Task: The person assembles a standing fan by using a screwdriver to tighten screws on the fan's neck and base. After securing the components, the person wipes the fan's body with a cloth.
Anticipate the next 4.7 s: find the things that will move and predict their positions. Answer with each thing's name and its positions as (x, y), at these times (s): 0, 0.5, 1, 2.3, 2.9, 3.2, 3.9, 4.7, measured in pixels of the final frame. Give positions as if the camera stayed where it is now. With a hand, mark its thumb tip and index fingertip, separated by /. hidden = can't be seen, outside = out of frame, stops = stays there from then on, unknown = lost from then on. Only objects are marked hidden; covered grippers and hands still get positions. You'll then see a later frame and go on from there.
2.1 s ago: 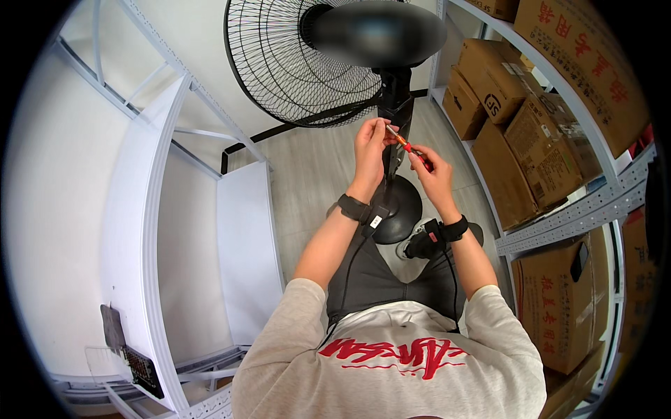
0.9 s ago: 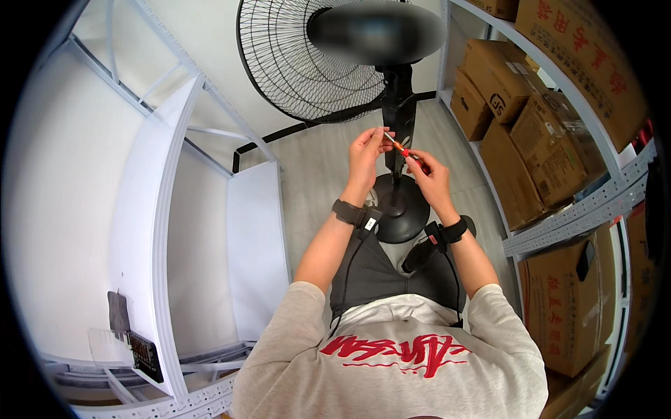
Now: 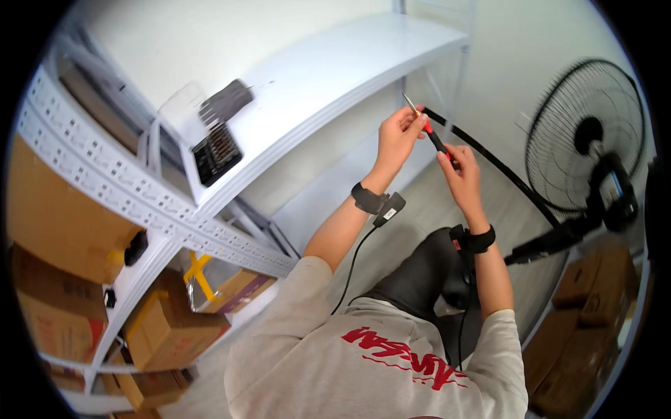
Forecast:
red and black screwdriver: (430, 131) (332, 100) (312, 79) stops
gray cleaning cloth: (228, 102) (228, 102) (228, 102) outside (587, 91) (626, 188) (625, 183) (618, 218)
left hand: (423, 117)/(422, 108) (328, 98)/(299, 84) (299, 89)/(291, 82) outside (562, 57)/(562, 54) (613, 148)/(607, 148) (597, 183)/(594, 176) (615, 184)/(619, 176)
right hand: (439, 156)/(443, 146) (349, 116)/(351, 107) (327, 90)/(333, 88) (358, 15)/(367, 10) (582, 102)/(577, 101) (630, 189)/(632, 182) (622, 180)/(624, 175) (624, 206)/(611, 201)

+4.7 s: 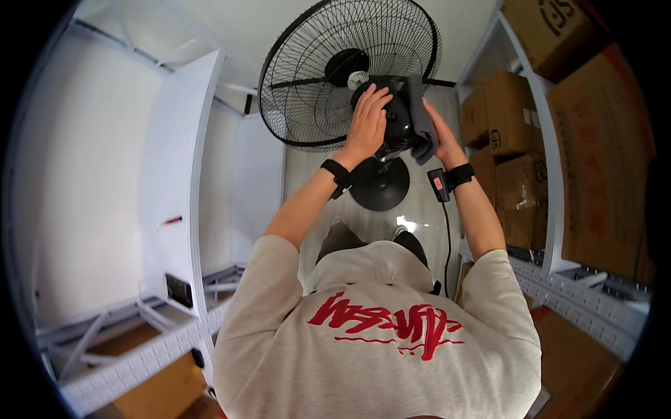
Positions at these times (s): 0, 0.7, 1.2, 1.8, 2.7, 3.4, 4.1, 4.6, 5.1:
gray cleaning cloth: (420, 120) (421, 135) (413, 153) (403, 162) (399, 160) (394, 155) (402, 151) (394, 165) (391, 163)
left hand: (384, 113)/(389, 97) (383, 118)/(387, 98) (383, 117)/(386, 97) (383, 117)/(387, 97) (386, 162)/(376, 143) (389, 160)/(377, 135) (381, 152)/(365, 129) (377, 158)/(374, 135) (368, 151)/(373, 135)
right hand: (427, 100)/(413, 100) (422, 122)/(412, 116) (410, 134)/(402, 127) (405, 145)/(402, 136) (406, 144)/(404, 134) (393, 149)/(404, 132) (399, 138)/(402, 120) (390, 154)/(397, 142) (378, 153)/(401, 134)

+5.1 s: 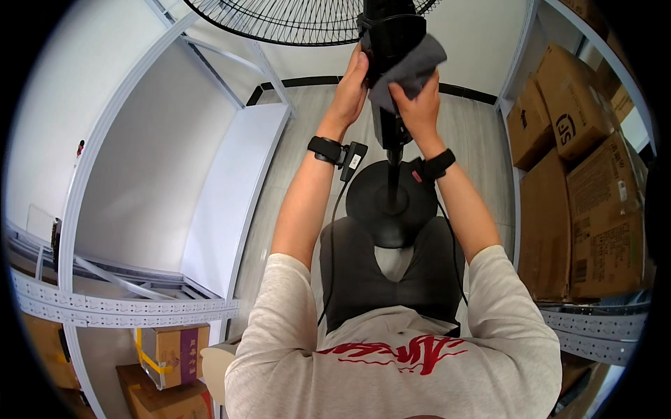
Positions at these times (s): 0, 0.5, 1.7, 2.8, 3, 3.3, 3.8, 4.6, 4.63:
gray cleaning cloth: (409, 71) (442, 74) (409, 137) (417, 136) (436, 102) (385, 43) (389, 81) (392, 92) (390, 95)
left hand: (361, 53)/(376, 37) (369, 61)/(381, 45) (371, 63)/(380, 46) (371, 65)/(375, 49) (374, 69)/(383, 58) (350, 65)/(374, 55) (356, 65)/(362, 59) (401, 82)/(368, 61) (400, 85)/(370, 65)
right hand: (387, 86)/(428, 60) (437, 75)/(444, 66) (390, 149)/(415, 132) (428, 122)/(411, 125) (440, 99)/(429, 96) (365, 59)/(404, 17) (391, 91)/(438, 54) (416, 84)/(428, 58) (416, 85)/(428, 60)

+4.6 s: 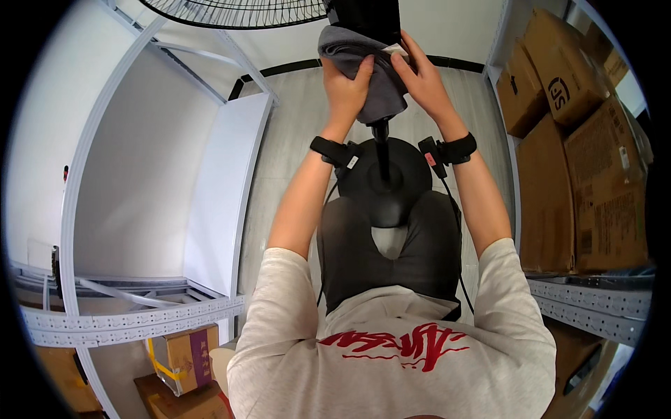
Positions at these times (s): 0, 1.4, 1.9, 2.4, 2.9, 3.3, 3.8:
gray cleaning cloth: (366, 71) (380, 147) (389, 151) (385, 165) (381, 194) (387, 163) (384, 141)
left hand: (375, 60)/(341, 43) (386, 148)/(384, 142) (373, 146)/(369, 126) (368, 160)/(366, 159) (368, 183)/(368, 184) (365, 170)/(367, 164) (371, 141)/(375, 135)
right hand: (391, 58)/(402, 31) (388, 153)/(392, 129) (401, 154)/(401, 142) (400, 155)/(403, 152) (399, 188)/(399, 183) (406, 163)/(412, 151) (397, 136)/(396, 127)

